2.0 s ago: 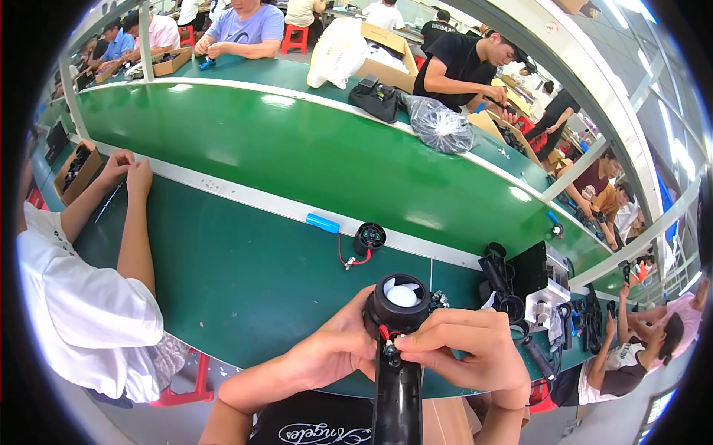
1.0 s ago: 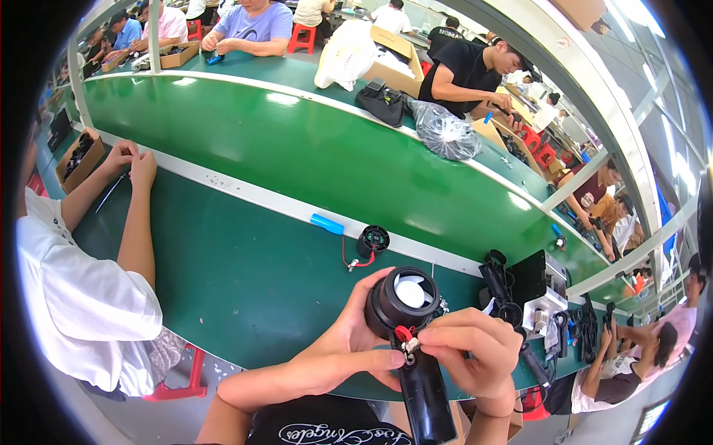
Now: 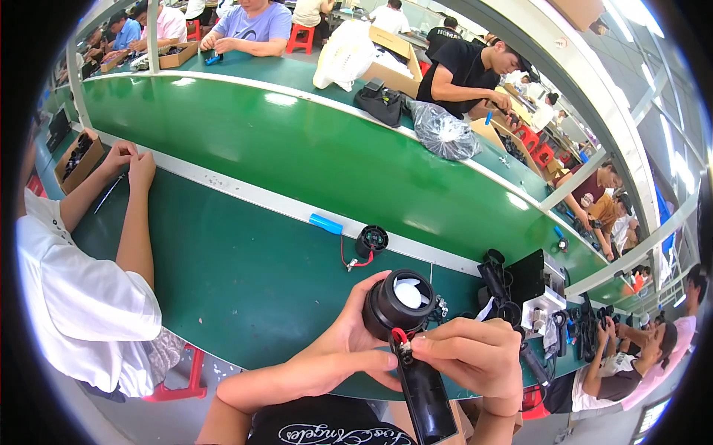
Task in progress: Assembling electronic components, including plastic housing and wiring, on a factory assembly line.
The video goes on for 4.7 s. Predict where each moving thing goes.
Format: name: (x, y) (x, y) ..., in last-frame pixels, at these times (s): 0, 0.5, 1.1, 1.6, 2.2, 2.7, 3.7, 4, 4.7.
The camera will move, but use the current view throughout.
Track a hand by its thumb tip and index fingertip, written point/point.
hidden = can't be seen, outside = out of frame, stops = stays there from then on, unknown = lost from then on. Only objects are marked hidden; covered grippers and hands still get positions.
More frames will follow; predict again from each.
left hand: (402, 358)/(392, 274) (407, 373)/(385, 265) (404, 371)/(387, 263) (402, 371)/(393, 276) (398, 366)/(396, 283) (399, 366)/(396, 281) (392, 359)/(396, 287) (390, 358)/(394, 286) (383, 356)/(387, 276)
right hand: (418, 354)/(420, 347) (425, 358)/(430, 352) (424, 354)/(425, 345) (427, 358)/(421, 343) (422, 354)/(419, 346) (425, 359)/(421, 348) (426, 350)/(418, 336) (420, 349)/(411, 337) (411, 351)/(402, 344)

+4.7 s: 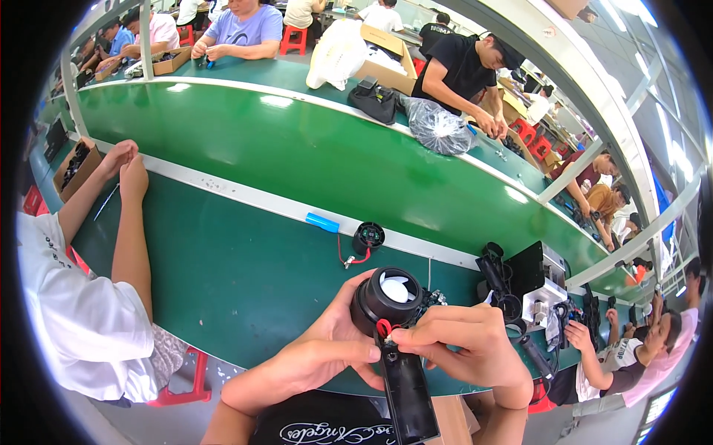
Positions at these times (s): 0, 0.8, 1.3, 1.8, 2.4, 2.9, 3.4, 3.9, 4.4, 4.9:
black handheld fan with white blades: (393, 334) (385, 328) (392, 332) (395, 328) (362, 313) (352, 285) (363, 287) (357, 286) (377, 282) (380, 289)
blue cylindrical battery: hidden hidden hidden hidden hidden (423, 339) (384, 329) (377, 328) (403, 311) (409, 314)
left hand: (380, 352)/(383, 273) (381, 359)/(356, 253) (388, 364)/(360, 259) (394, 350)/(370, 257) (361, 317)/(339, 246) (354, 291)/(326, 222) (369, 298)/(336, 230) (362, 297)/(332, 227) (379, 303)/(348, 239) (366, 274)/(366, 242)
right hand: (408, 347)/(399, 340) (400, 350)/(404, 346) (405, 352)/(412, 345) (407, 347)/(414, 340) (392, 352)/(384, 331) (412, 351)/(417, 325) (375, 342)/(389, 326) (379, 349)/(395, 314) (380, 314)/(403, 272) (396, 315)/(400, 285)

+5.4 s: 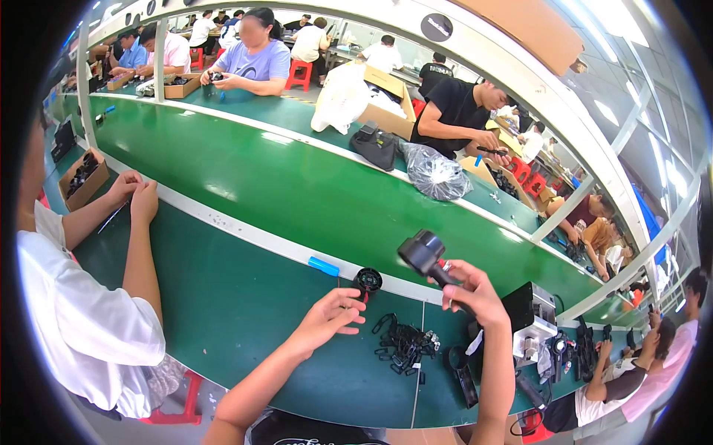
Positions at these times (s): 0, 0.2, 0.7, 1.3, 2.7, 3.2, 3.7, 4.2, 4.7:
black handheld fan with white blades: (432, 265) (434, 240) (439, 241) (455, 257) (481, 248) stops
blue cylindrical battery: (441, 277) (449, 256) hidden hidden (483, 260) stops
black plastic handle housing with ring: hidden hidden hidden hidden (489, 318) (470, 308) (307, 362) (311, 339) (305, 326)
left hand: (357, 310)/(360, 293) (358, 321)/(362, 306) (402, 258)/(414, 180) (419, 263)/(470, 210) (349, 321)/(356, 284) (330, 314)/(331, 277) (304, 368)/(297, 332) (320, 361)/(307, 326) (312, 348)/(304, 314)
right hand: (443, 291)/(441, 266) (436, 263)/(443, 243) (456, 261)/(440, 236) (479, 285)/(459, 254) (481, 344)/(488, 335) (476, 334)/(486, 313) (351, 358)/(340, 344) (400, 334)/(404, 328) (472, 293)/(475, 292)

